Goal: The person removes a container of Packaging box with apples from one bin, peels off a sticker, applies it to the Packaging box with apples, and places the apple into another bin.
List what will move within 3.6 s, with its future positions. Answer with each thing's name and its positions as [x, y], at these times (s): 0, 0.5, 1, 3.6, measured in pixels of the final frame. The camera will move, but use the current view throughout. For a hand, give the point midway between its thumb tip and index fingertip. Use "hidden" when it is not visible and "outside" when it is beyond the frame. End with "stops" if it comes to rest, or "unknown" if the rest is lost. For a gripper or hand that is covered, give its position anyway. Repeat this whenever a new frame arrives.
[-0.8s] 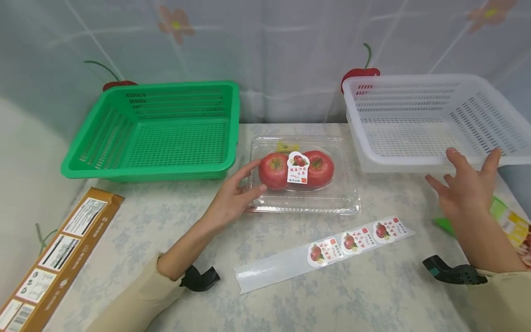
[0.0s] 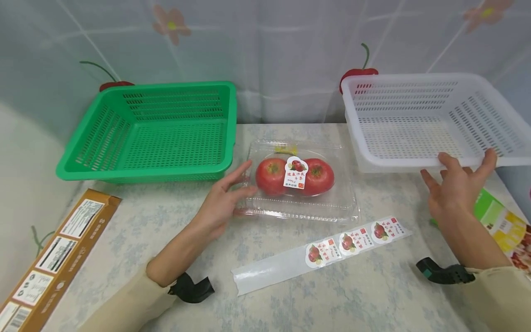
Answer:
clear plastic box of two apples with sticker: [300, 181] [309, 189] [354, 137] [416, 125]
left hand: [255, 175] [253, 186] [287, 141] [404, 122]

